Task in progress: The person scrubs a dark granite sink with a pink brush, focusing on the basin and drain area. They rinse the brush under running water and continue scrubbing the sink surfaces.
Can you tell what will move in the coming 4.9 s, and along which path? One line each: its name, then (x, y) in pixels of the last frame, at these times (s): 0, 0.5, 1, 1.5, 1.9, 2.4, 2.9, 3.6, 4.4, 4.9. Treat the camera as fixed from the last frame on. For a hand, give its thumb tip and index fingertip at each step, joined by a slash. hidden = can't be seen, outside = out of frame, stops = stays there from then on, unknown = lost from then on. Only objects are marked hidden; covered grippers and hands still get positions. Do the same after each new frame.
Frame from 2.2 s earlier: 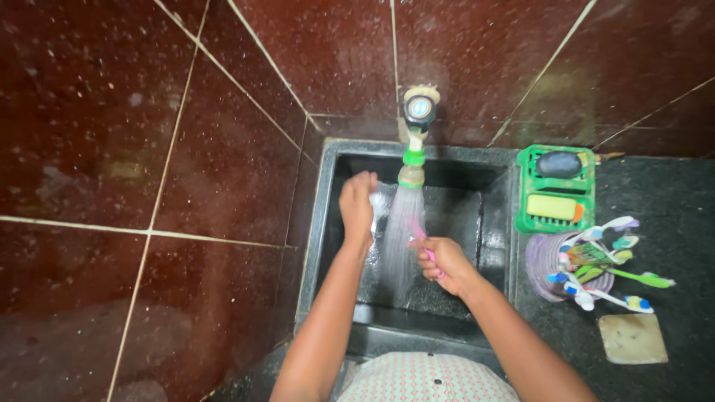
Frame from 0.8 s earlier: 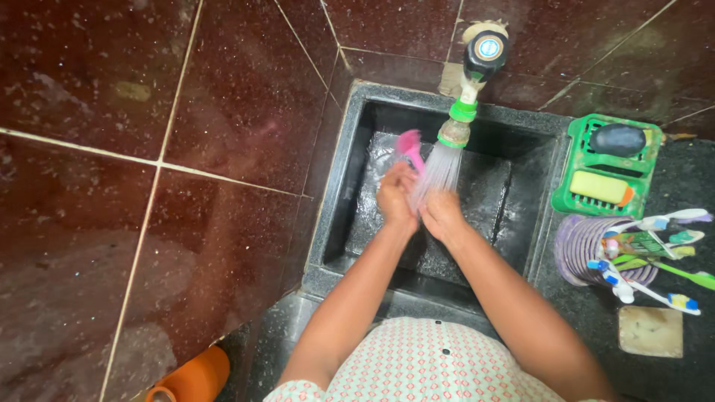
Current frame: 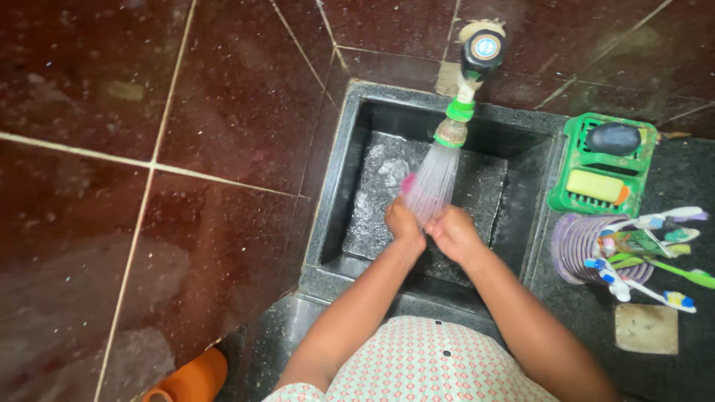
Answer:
pink scrub brush: (421, 204) (446, 221) (435, 185) (445, 227) (405, 171) (462, 234) (454, 232) (465, 229) (486, 228) (500, 205)
black tap knob with blue label: (484, 47) (484, 47) (484, 47) (484, 47) (484, 47) (484, 47) (484, 47) (484, 47) (493, 60) (495, 66)
left hand: (404, 195)/(411, 190) (416, 208)/(425, 202) (405, 202)/(415, 201) (431, 198)/(433, 194) (384, 212)/(390, 212) (420, 199)/(426, 196) (396, 213)/(407, 205) (515, 109)/(472, 51) (546, 57)/(518, 43) (503, 102)/(477, 43)
right hand: (437, 211)/(426, 199) (447, 227)/(436, 226) (440, 207)/(433, 196) (448, 236)/(443, 232) (411, 194)/(409, 179) (477, 250)/(467, 243) (470, 250)/(458, 242) (466, 242)/(459, 232) (483, 232)/(481, 226) (495, 212)/(496, 207)

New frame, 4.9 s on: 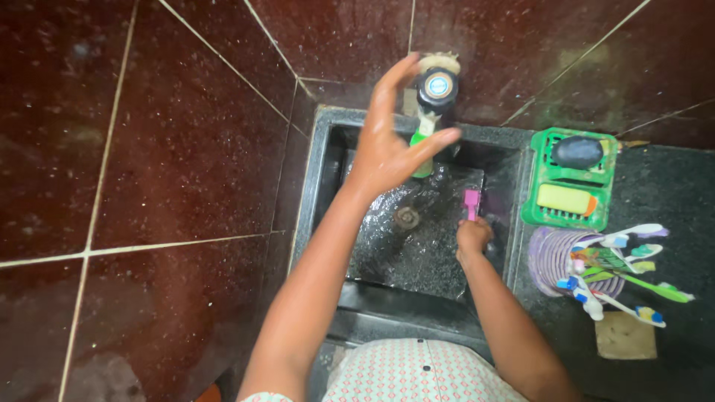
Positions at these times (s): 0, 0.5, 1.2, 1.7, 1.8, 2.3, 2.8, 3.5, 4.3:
pink scrub brush: (473, 214) (393, 261) (416, 225) (421, 229) (414, 235) (381, 234) (446, 216) (380, 265) (373, 204)
left hand: (444, 135)/(411, 79) (341, 282)/(334, 264) (335, 280)/(328, 277) (336, 278)/(328, 278) (336, 278)/(328, 277) (337, 276)/(330, 274) (337, 277)/(329, 281) (335, 278)/(327, 281) (330, 276)/(324, 278)
right hand: (468, 222)/(468, 216) (399, 271)/(397, 275) (421, 236)/(421, 239) (426, 243)/(427, 243) (425, 243)/(426, 242) (395, 235)/(398, 239) (448, 221)/(446, 229) (397, 265)/(400, 266) (374, 211)/(384, 216)

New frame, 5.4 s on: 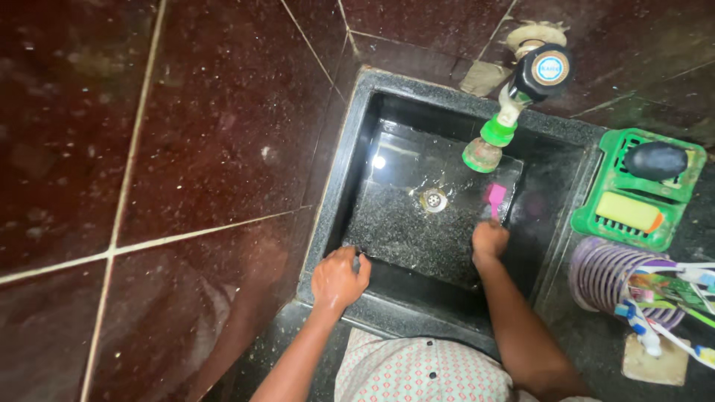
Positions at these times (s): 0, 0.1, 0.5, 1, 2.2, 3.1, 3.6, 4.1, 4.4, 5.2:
pink scrub brush: (494, 212) (470, 217) (413, 229) (445, 189) (388, 209) (463, 188) (496, 202) (491, 211) (389, 230) (421, 220)
right hand: (481, 220)/(475, 228) (467, 225)/(465, 229) (424, 237)/(429, 242) (454, 197)/(453, 205) (402, 217)/(406, 218) (463, 192)/(458, 204) (489, 207)/(486, 220) (487, 214)/(482, 223) (402, 234)/(405, 243) (425, 232)/(426, 239)

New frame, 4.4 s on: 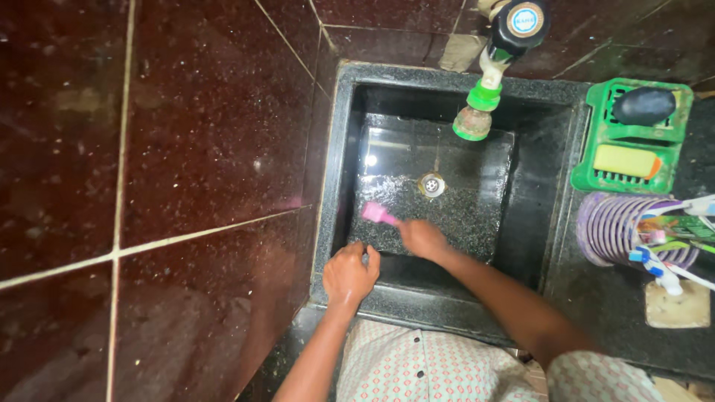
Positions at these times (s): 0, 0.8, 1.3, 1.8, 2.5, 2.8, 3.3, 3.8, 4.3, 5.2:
pink scrub brush: (391, 221) (421, 207) (447, 188) (469, 194) (446, 195) (434, 214) (412, 204) (442, 189) (428, 162) (447, 185)
left hand: (371, 247)/(362, 255) (371, 245)/(363, 251) (371, 245)/(363, 250) (372, 245)/(363, 250) (372, 243)/(366, 246) stops
right hand: (405, 223)/(409, 232) (427, 217)/(430, 224) (460, 197)/(462, 208) (470, 199)/(471, 209) (452, 205)/(452, 217) (441, 226)/(445, 233) (422, 217)/(421, 220) (444, 195)/(448, 207) (433, 168)/(438, 177) (448, 192)/(451, 205)

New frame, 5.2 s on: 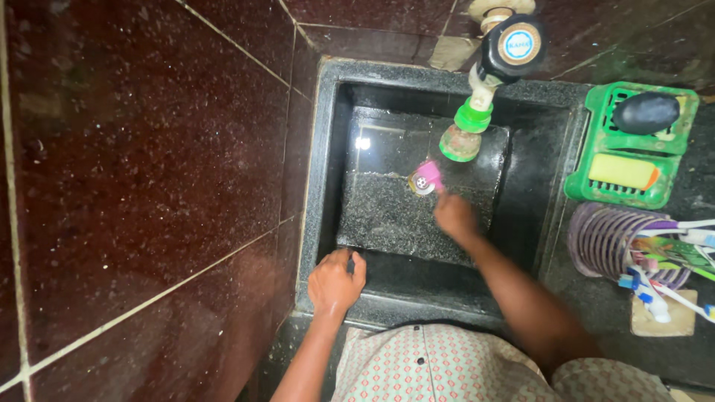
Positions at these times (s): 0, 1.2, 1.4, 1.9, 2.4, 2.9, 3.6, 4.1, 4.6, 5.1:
pink scrub brush: (439, 188) (425, 169) (468, 173) (476, 186) (387, 240) (365, 237) (442, 182) (426, 192) (384, 223) (420, 197)
right hand: (440, 195)/(443, 208) (417, 177)/(414, 178) (465, 179)/(455, 191) (467, 201)/(467, 206) (401, 242)/(407, 245) (376, 237)/(383, 243) (452, 186)/(453, 196) (437, 199)/(437, 206) (394, 226)/(401, 231) (427, 208)/(429, 204)

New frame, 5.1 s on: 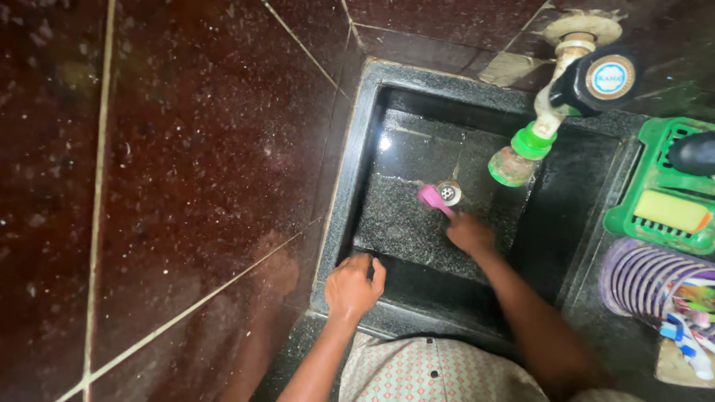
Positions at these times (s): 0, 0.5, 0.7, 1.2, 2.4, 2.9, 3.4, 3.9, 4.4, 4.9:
pink scrub brush: (445, 209) (415, 148) (457, 198) (408, 187) (452, 195) (522, 187) (482, 185) (421, 182) (455, 198) (426, 213)
right hand: (450, 221)/(452, 217) (423, 165)/(430, 169) (455, 212)/(459, 209) (420, 205)/(418, 199) (455, 206)/(457, 218) (509, 192)/(504, 202) (486, 195)/(484, 204) (425, 198)/(428, 201) (466, 210)/(466, 218) (434, 227)/(437, 237)

